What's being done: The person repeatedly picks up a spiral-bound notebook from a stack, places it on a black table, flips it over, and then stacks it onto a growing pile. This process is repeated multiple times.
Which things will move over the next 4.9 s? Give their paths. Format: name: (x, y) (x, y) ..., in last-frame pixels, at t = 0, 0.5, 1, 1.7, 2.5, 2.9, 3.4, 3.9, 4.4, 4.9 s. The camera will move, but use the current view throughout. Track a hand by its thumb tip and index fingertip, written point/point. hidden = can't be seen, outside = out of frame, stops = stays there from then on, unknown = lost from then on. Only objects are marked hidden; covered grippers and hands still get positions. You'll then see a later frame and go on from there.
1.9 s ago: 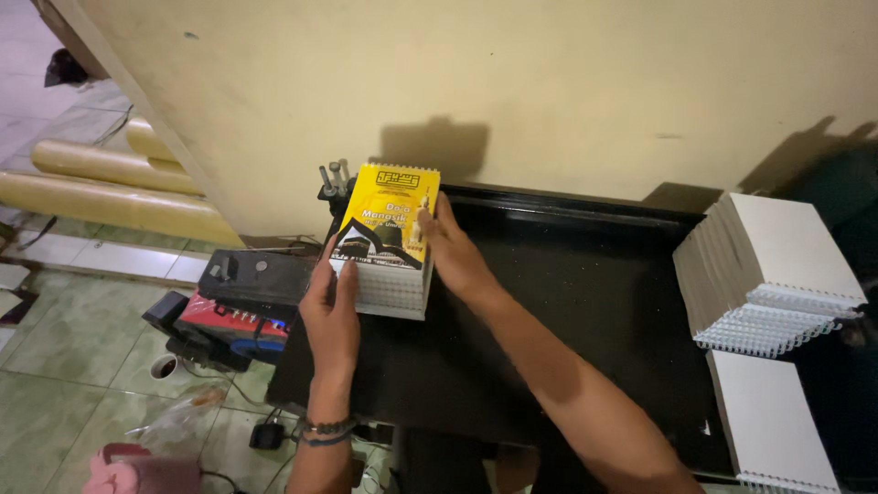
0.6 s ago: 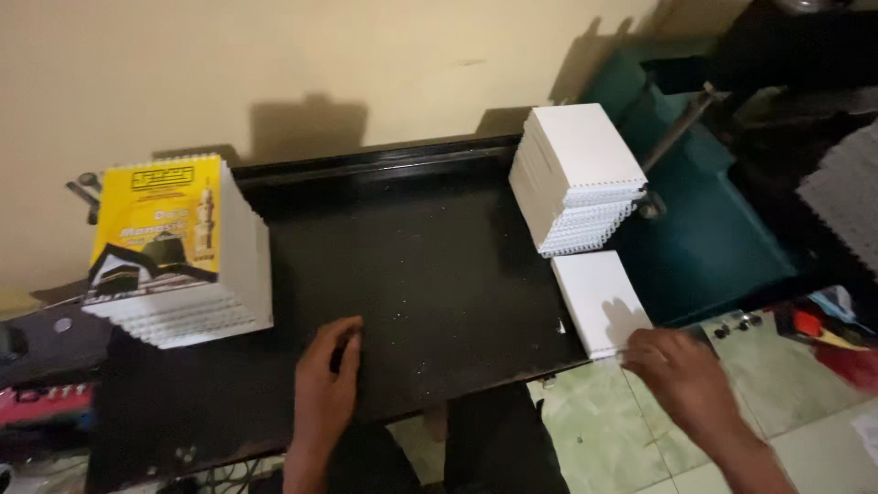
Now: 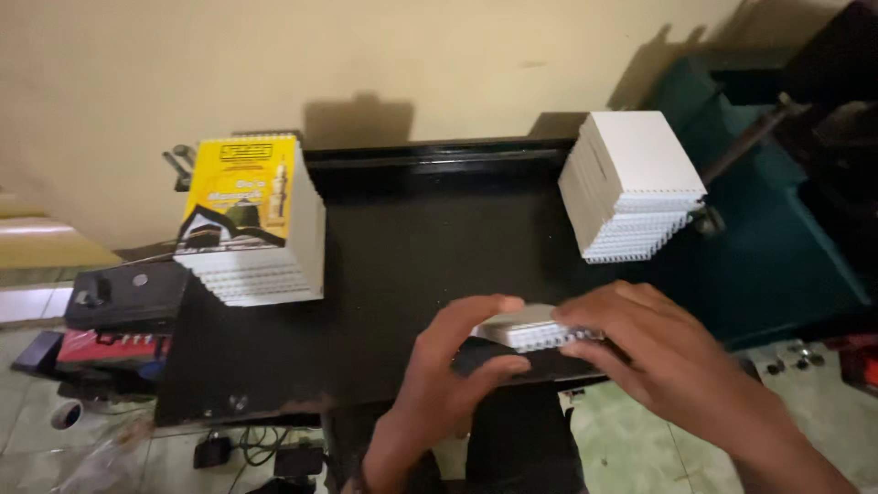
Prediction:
spiral notebook with yellow cover and white back: (532, 328) (484, 334) (486, 328) (467, 286) (456, 243) (452, 207) stops
left hand: (523, 360)/(512, 305) (469, 327)/(467, 305) (476, 326)/(476, 308) (427, 310)/(397, 276) (450, 288)/(422, 238) (445, 247)/(417, 198) stops
right hand: (571, 354)/(555, 319) (521, 330)/(507, 293) (525, 321)/(511, 293) (505, 244)/(503, 227) (469, 291)/(489, 243) (462, 252)/(485, 210) stops

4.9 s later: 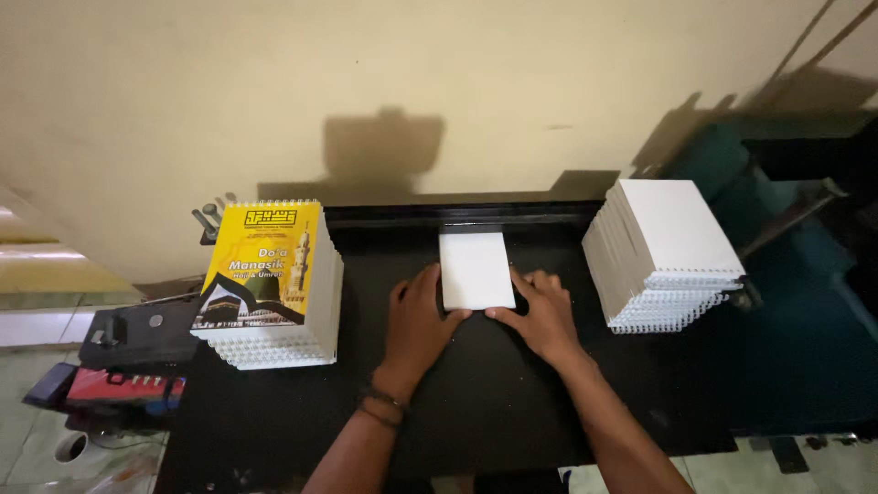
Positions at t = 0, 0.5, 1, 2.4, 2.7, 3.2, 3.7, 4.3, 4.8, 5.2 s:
spiral notebook with yellow cover and white back: (476, 270) (477, 269) (473, 272) (486, 333) (488, 356) (482, 356) (431, 344) (412, 342) (452, 373) (465, 370)
left hand: (471, 306)/(439, 263) (468, 309)/(437, 265) (470, 304)/(432, 265) (485, 402)/(484, 351) (468, 386)/(464, 343) (461, 385)/(457, 354) (396, 372)/(385, 336) (399, 377)/(381, 343) (397, 385)/(400, 358) (436, 383)/(399, 334)
right hand: (489, 313)/(508, 269) (490, 311)/(507, 268) (489, 314)/(504, 274) (505, 358)/(494, 348) (486, 392)/(520, 313) (556, 321)/(544, 318) (591, 364)/(621, 352) (481, 418)/(484, 374) (516, 378)/(512, 350) (516, 380)/(520, 350)

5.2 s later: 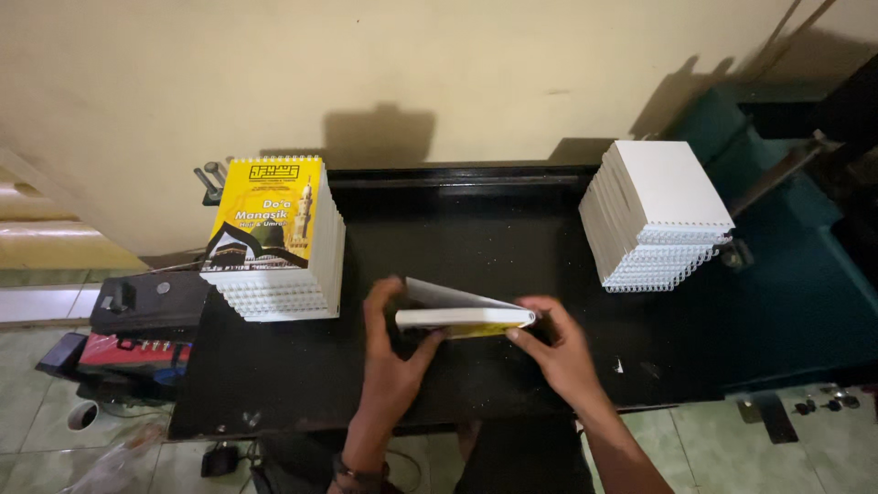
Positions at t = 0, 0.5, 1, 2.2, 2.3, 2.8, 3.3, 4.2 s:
spiral notebook with yellow cover and white back: (464, 318) (466, 318) (461, 315) (247, 208) (249, 209) (253, 210) stops
left hand: (436, 330)/(400, 282) (434, 329)/(401, 285) (408, 337)/(412, 307) (241, 272)/(193, 234) (239, 273)/(170, 238) (240, 276)/(188, 244) (238, 271)/(201, 242) (242, 264)/(204, 234)
right hand: (513, 334)/(517, 305) (507, 325)/(507, 301) (508, 321)/(500, 301) (286, 147)/(305, 146) (292, 148)/(309, 147) (297, 148)/(306, 153) (299, 147)/(308, 147) (334, 191)/(334, 169)

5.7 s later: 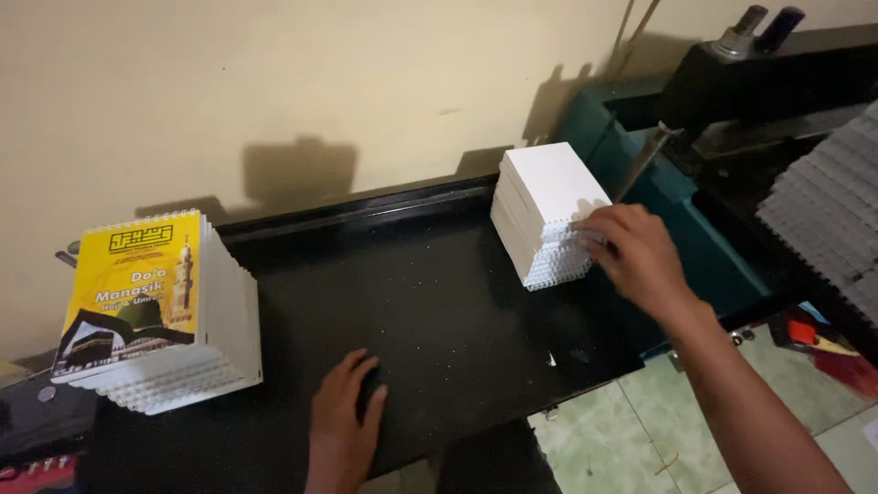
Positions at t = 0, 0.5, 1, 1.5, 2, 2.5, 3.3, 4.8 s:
spiral notebook with yellow cover and white back: (560, 184) (560, 176) (489, 318) (429, 385) (436, 382) (435, 379) (406, 337) (386, 261)
left hand: (382, 387)/(375, 359) (379, 392)/(373, 362) (397, 370)/(388, 329) (423, 379)/(424, 357) (416, 381)/(424, 361) (419, 374)/(426, 354) (396, 378)/(348, 346) (392, 298)/(349, 258)
right hand: (583, 246)/(580, 225) (603, 191)/(603, 191) (525, 305)/(517, 295) (441, 381)/(434, 364) (468, 373)/(451, 347) (467, 371)/(450, 342) (463, 326)/(466, 309) (405, 304)/(420, 257)

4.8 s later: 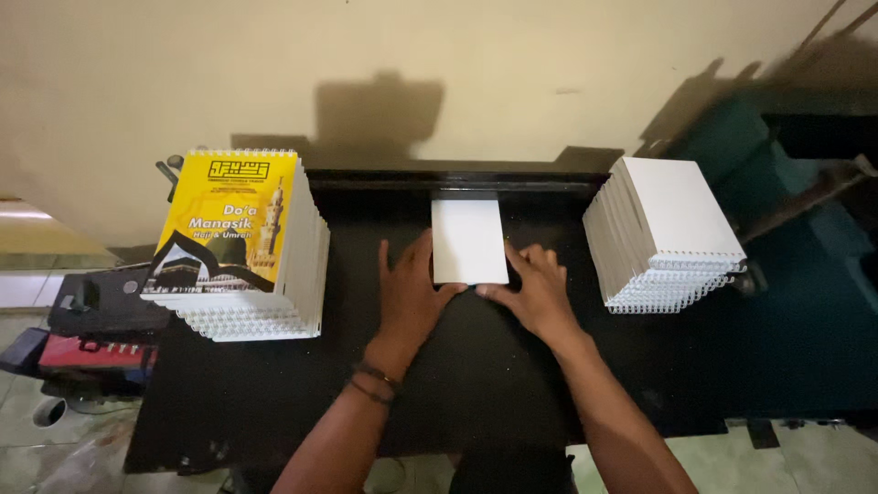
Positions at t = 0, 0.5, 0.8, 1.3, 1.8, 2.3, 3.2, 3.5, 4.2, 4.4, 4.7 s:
spiral notebook with yellow cover and white back: (469, 240) (469, 240) (469, 243) (470, 242) (470, 240) (471, 240) (471, 247) (469, 260) (482, 312) (482, 301) (488, 270)
left hand: (466, 282)/(431, 228) (467, 283)/(434, 234) (466, 284)/(431, 236) (467, 286)/(432, 237) (467, 283)/(432, 236) (468, 282)/(434, 233) (465, 283)/(431, 238) (440, 262)/(416, 240) (459, 282)/(466, 272) (464, 288)/(454, 251) (476, 320)/(492, 270)
right hand: (477, 290)/(503, 243) (480, 288)/(501, 241) (482, 288)/(504, 243) (482, 288)/(505, 241) (483, 284)/(505, 242) (482, 285)/(504, 240) (482, 291)/(503, 245) (504, 269)/(508, 266) (515, 298)/(508, 270) (496, 300)/(489, 291) (534, 259)/(501, 260)

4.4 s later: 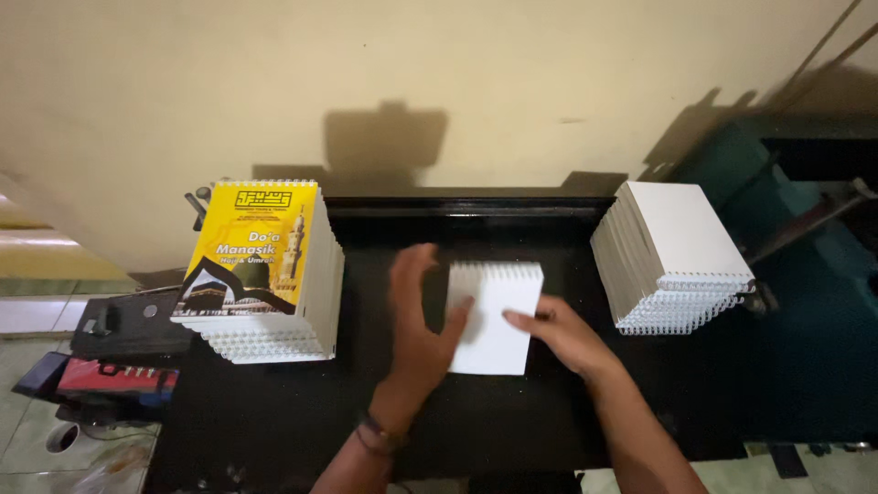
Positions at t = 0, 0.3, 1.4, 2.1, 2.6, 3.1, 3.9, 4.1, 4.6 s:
spiral notebook with yellow cover and white back: (492, 318) (498, 288) (473, 292) (478, 289) (475, 285) (490, 287) (240, 234) (248, 233) (241, 236)
left hand: (475, 306)/(465, 270) (487, 338)/(502, 288) (435, 302)/(424, 255) (455, 297)/(440, 271) (442, 282)/(432, 266) (434, 308)/(440, 291) (192, 289)/(162, 283) (174, 314)/(106, 277) (230, 316)/(159, 288)
right hand: (507, 318)/(500, 309) (543, 277)/(510, 279) (508, 308)/(510, 282) (517, 296)/(522, 289) (513, 300)/(518, 280) (518, 298)/(516, 280) (279, 169)/(296, 158) (301, 166)/(317, 159) (285, 178)/(302, 167)

